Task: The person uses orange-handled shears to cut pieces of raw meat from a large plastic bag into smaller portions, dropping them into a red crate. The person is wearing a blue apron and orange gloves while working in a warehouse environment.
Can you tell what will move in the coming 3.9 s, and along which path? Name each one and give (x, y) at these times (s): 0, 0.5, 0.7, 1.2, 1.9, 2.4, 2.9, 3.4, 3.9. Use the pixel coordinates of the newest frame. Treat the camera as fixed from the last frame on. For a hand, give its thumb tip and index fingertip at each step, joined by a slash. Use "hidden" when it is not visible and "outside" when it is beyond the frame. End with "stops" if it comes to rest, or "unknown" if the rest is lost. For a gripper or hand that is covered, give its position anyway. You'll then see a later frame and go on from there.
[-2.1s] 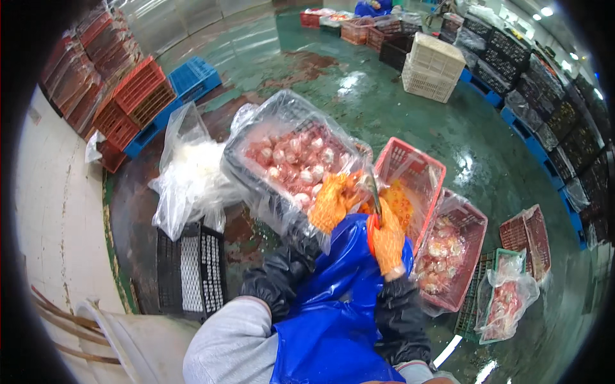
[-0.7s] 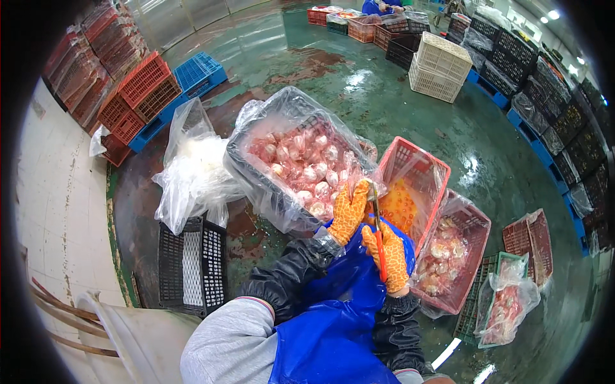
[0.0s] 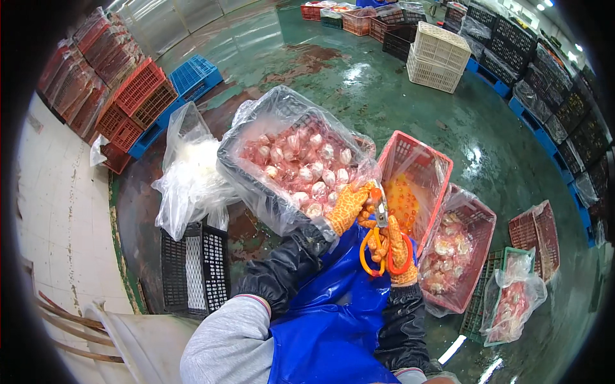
orange-handled shears: (383, 228) (395, 228) (419, 231) (421, 236) (404, 227) (387, 224) (399, 220) (384, 243) (386, 232)
plastic-wrapped round food piece: (370, 184) (391, 185) (456, 216) hidden hidden hidden hidden hidden hidden
plastic-wrapped round food piece: hidden hidden hidden hidden (325, 174) (360, 195) (372, 214) (359, 184) (380, 189)
left hand: (371, 189)/(374, 192) (383, 191)/(374, 183) (360, 198)/(351, 177) (337, 184)/(337, 180) (323, 175)/(330, 169) (351, 182)/(366, 180) (382, 217)/(386, 223) (348, 179)/(360, 200) (375, 191)/(372, 198)
right hand: (394, 218)/(368, 226) (399, 215)/(385, 219) (419, 226)/(414, 215) (421, 231)/(414, 219) (392, 228)/(392, 216) (377, 223)/(393, 208) (385, 225)/(389, 216) (370, 237)/(386, 221) (370, 234)/(381, 222)

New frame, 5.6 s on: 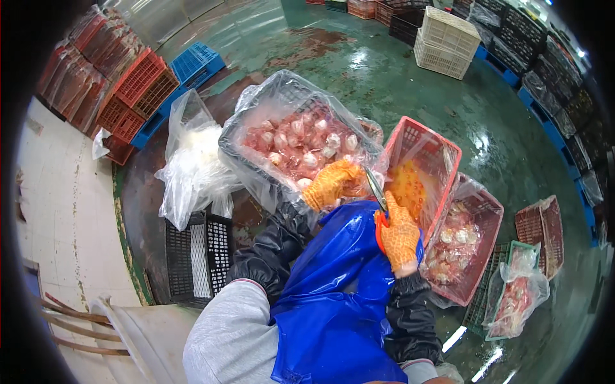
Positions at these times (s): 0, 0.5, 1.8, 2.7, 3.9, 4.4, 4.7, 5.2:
orange-handled shears: (382, 209) (420, 207) (386, 230) (394, 221) (400, 213) (407, 209) (407, 219) (401, 214)
plastic-wrapped round food piece: (370, 179) (396, 200) (376, 184) (387, 177) hidden hidden hidden hidden
plastic-wrapped round food piece: hidden hidden hidden hidden (346, 160) (373, 209) (391, 205) (378, 204)
left hand: (351, 170)/(357, 169) (382, 191)/(390, 186) (373, 184)/(374, 193) (397, 184)/(382, 174) (334, 171)/(336, 159) (355, 203)/(365, 192) (365, 184)/(382, 191) (381, 201)/(384, 210)
right hand: (385, 214)/(393, 193) (406, 207)/(408, 201) (372, 231)/(382, 217) (403, 210)/(389, 215) (391, 217)/(400, 201) (392, 212)/(395, 200) (403, 210)/(402, 208) (392, 216)/(397, 203)

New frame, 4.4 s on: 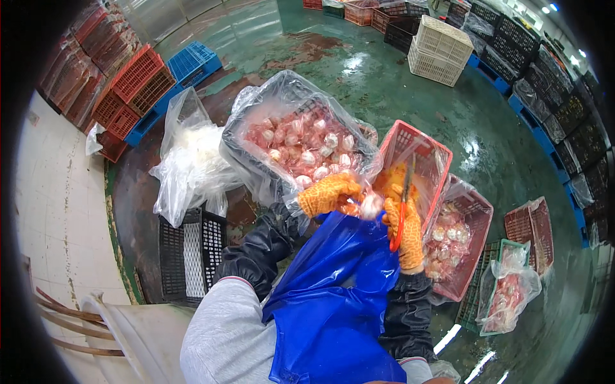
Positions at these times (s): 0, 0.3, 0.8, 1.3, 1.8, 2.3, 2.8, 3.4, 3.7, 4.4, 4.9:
orange-handled shears: (403, 204) (403, 213) (397, 209) (373, 222) (379, 220) (387, 214) (388, 216) (418, 225) (415, 224) (405, 212) (402, 212)
plastic-wrapped round food piece: (370, 204) (388, 200) (375, 199) (363, 169) (373, 179) (375, 177) (376, 180) hidden hidden hidden hidden
plastic-wrapped round food piece: hidden hidden hidden hidden hidden hidden hidden hidden (319, 162) (371, 188) (375, 203)
left hand: (353, 199)/(363, 189) (364, 180)/(379, 188) (378, 196)/(381, 205) (359, 177)/(359, 166) (365, 177)/(368, 181) (376, 173)/(376, 176) (380, 184)/(366, 176) (316, 190)/(311, 180) (322, 166)/(324, 158) (359, 180)/(374, 179) (381, 204)/(384, 209)
right hand: (389, 207)/(391, 196) (400, 205)/(398, 204) (388, 211)/(393, 199) (358, 224)/(370, 208) (369, 219)/(369, 213) (403, 204)/(373, 212) (394, 202)/(375, 209) (419, 221)/(418, 209) (407, 217)/(403, 209) (388, 210)/(390, 204) (389, 218)/(392, 208)

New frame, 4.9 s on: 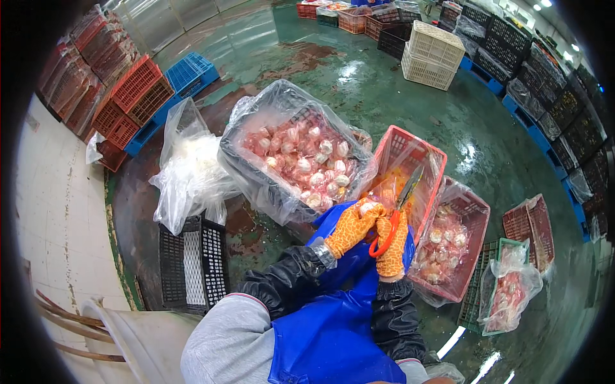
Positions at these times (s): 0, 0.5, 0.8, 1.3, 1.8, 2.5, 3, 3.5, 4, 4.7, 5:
orange-handled shears: (396, 213) (375, 232) (374, 226) (377, 224) (383, 212) (413, 225) (412, 224) (405, 218) (386, 217) (378, 233) (372, 231)
plastic-wrapped round food piece: (370, 205) (349, 176) (363, 183) (363, 190) (369, 176) hidden hidden hidden hidden hidden hidden
plastic-wrapped round food piece: hidden hidden hidden hidden hidden hidden hidden (360, 182) (372, 236) (364, 191) (365, 183)
left hand: (376, 206)/(379, 211) (342, 178)/(349, 180) (358, 189)/(358, 179) (360, 182)/(363, 197) (376, 177)/(373, 180) (296, 161)/(285, 147) (278, 152)/(272, 148) (347, 190)/(355, 183) (378, 239)/(374, 249) (355, 190)/(355, 184) (361, 186)/(364, 184)
right hand: (383, 220)/(387, 210) (362, 235)/(371, 216) (360, 230)/(362, 221) (376, 223)/(363, 225) (392, 198)/(371, 208) (414, 222)/(412, 209) (410, 220)/(409, 207) (402, 215)/(393, 205) (376, 225)/(378, 204) (362, 237)/(370, 220) (359, 233)/(363, 227)

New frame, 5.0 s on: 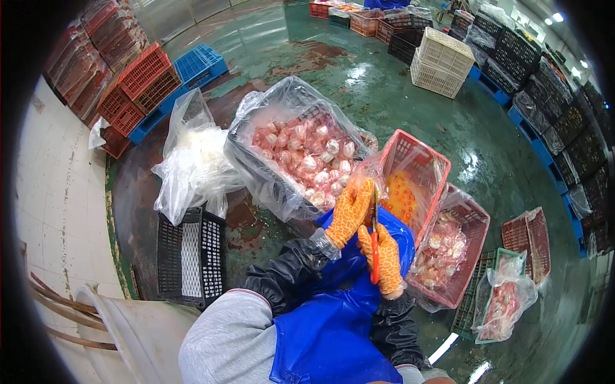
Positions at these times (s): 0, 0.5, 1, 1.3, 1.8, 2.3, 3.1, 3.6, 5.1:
orange-handled shears: (375, 232) (379, 231) (380, 227) (380, 217) (408, 225) (419, 235) (415, 234) (376, 207) (370, 227)
plastic-wrapped round food piece: (371, 184) (369, 190) (370, 183) (366, 180) (420, 191) hidden hidden hidden hidden
left hand: (366, 187)/(369, 185) (365, 187)/(369, 200) (368, 187)/(371, 189) (375, 185)/(370, 182) (365, 183)/(352, 174) (311, 177)/(308, 172) (316, 166)/(312, 165) (340, 183)/(344, 185) (355, 175)/(360, 180)
right hand: (361, 234)/(365, 228) (371, 230)/(363, 232) (397, 215)/(364, 223) (393, 201)/(367, 212) (410, 217)/(400, 210) (418, 229)/(413, 218) (415, 227)/(412, 217) (377, 214)/(384, 193) (356, 227)/(367, 212)

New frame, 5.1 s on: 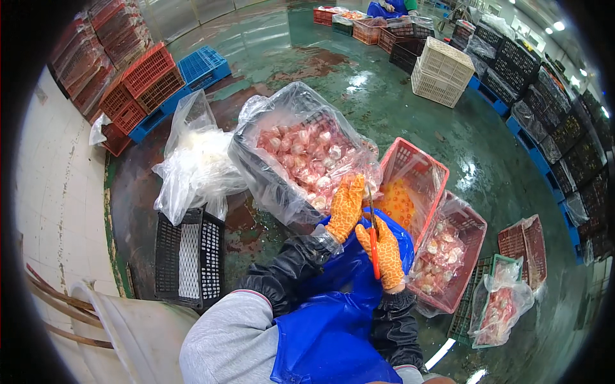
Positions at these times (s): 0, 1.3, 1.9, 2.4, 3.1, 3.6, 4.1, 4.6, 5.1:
orange-handled shears: (373, 231) (382, 225) (384, 216) (415, 229) (413, 227) (381, 218) (398, 220) (375, 231) (382, 227)
plastic-wrapped round food piece: (363, 182) (371, 194) (376, 180) (458, 216) hidden hidden hidden hidden hidden
plastic-wrapped round food piece: hidden hidden hidden hidden (317, 152) (368, 185) (375, 203) (367, 187) (373, 190)
left hand: (359, 180)/(363, 185) (367, 183)/(370, 198) (380, 181)/(370, 181) (353, 171)/(334, 151) (306, 148)/(319, 150) (361, 176)/(375, 177) (376, 206)/(377, 221) (361, 186)/(363, 188) (367, 188)/(374, 196)
right hand: (359, 230)/(369, 217) (377, 228)/(370, 228) (389, 204)/(373, 216) (411, 223)/(412, 212) (404, 224)/(405, 214) (380, 218)/(394, 201) (386, 221)/(398, 206) (360, 232)/(370, 218) (374, 228)/(371, 225)

